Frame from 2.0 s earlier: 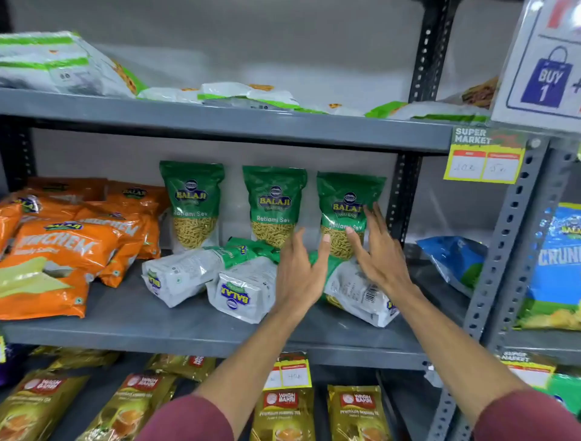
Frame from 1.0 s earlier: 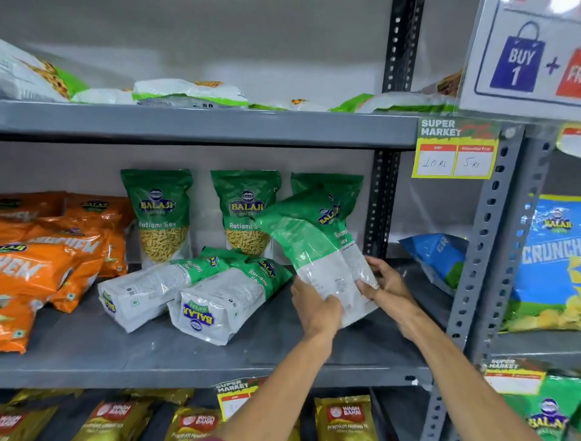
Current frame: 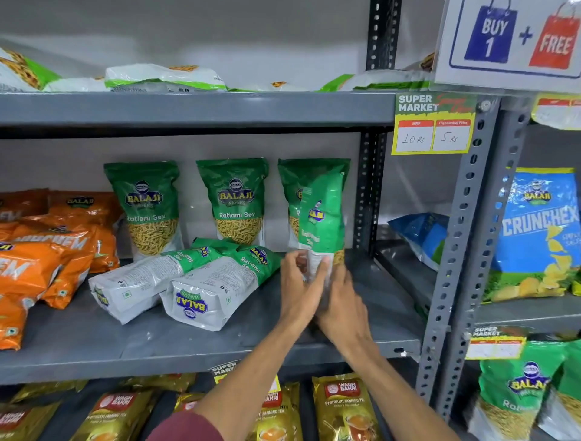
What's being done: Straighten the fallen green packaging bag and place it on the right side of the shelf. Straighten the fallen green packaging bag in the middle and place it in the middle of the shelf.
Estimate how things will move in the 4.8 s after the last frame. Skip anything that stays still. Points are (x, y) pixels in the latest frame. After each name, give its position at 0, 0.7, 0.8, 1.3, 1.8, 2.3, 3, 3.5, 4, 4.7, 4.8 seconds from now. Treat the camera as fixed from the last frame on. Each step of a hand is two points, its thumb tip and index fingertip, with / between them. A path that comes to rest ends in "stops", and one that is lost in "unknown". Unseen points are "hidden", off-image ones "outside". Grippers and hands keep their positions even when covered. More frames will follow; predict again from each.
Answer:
green Balaji Ratlami Sev bag: (322, 227) (317, 228) (318, 230) (333, 238) stops
green Balaji Ratlami Sev bag: (220, 284) (220, 284) (220, 284) (220, 284) (220, 284) (230, 284) (246, 252) (239, 233) stops
left hand: (329, 260)/(312, 256) (285, 247)/(293, 249) (285, 246)/(294, 249) (296, 257)/(307, 260) (246, 237)/(248, 230) (193, 267)/(189, 286) (207, 272)/(206, 250) (213, 274)/(206, 241) (209, 250)/(209, 248) (196, 240)/(210, 243) (196, 242)/(211, 245)
right hand: (314, 298)/(330, 276) (336, 268)/(340, 255) (338, 268)/(337, 258) (357, 279)/(357, 265) (298, 269)/(296, 257) (220, 268)/(234, 292) (228, 285)/(246, 252) (235, 278)/(248, 247) (208, 290)/(230, 255) (235, 263)/(255, 247) (239, 264)/(250, 251)

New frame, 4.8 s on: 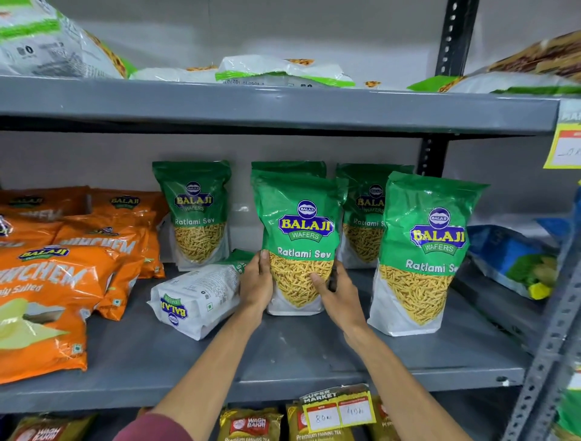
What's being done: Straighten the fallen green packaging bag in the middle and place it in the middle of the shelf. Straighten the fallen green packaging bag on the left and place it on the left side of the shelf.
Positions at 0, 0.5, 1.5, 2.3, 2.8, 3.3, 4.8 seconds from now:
green Balaji Ratlami Sev bag: (300, 244) (306, 250) (309, 255) stops
green Balaji Ratlami Sev bag: (203, 294) (203, 294) (215, 291) (196, 241) (193, 240) (180, 239) (165, 260)
left hand: (265, 252)/(276, 255) (271, 264)/(279, 264) (192, 274)/(190, 276) (172, 283)/(154, 248) (175, 282)/(162, 269) (149, 251)/(154, 251) (117, 296)/(137, 282)
right hand: (311, 276)/(321, 263) (324, 283)/(331, 265) (217, 284)/(231, 298) (212, 294)/(223, 252) (190, 296)/(209, 272) (179, 284)/(182, 274) (184, 326)/(203, 305)

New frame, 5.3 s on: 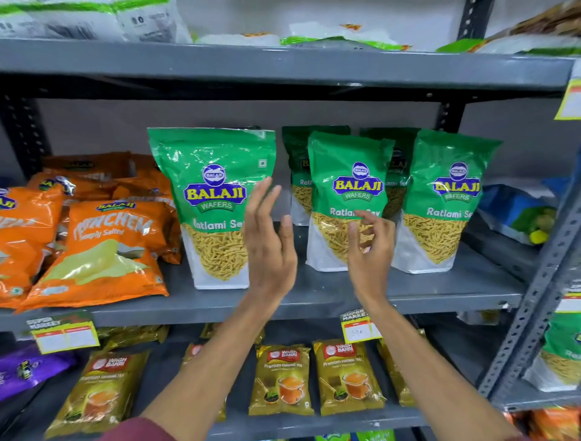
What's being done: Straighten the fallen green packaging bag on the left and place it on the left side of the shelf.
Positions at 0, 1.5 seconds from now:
left hand: (286, 214)/(278, 189) (434, 235)/(394, 219)
right hand: (355, 221)/(358, 212) (464, 232)/(460, 226)

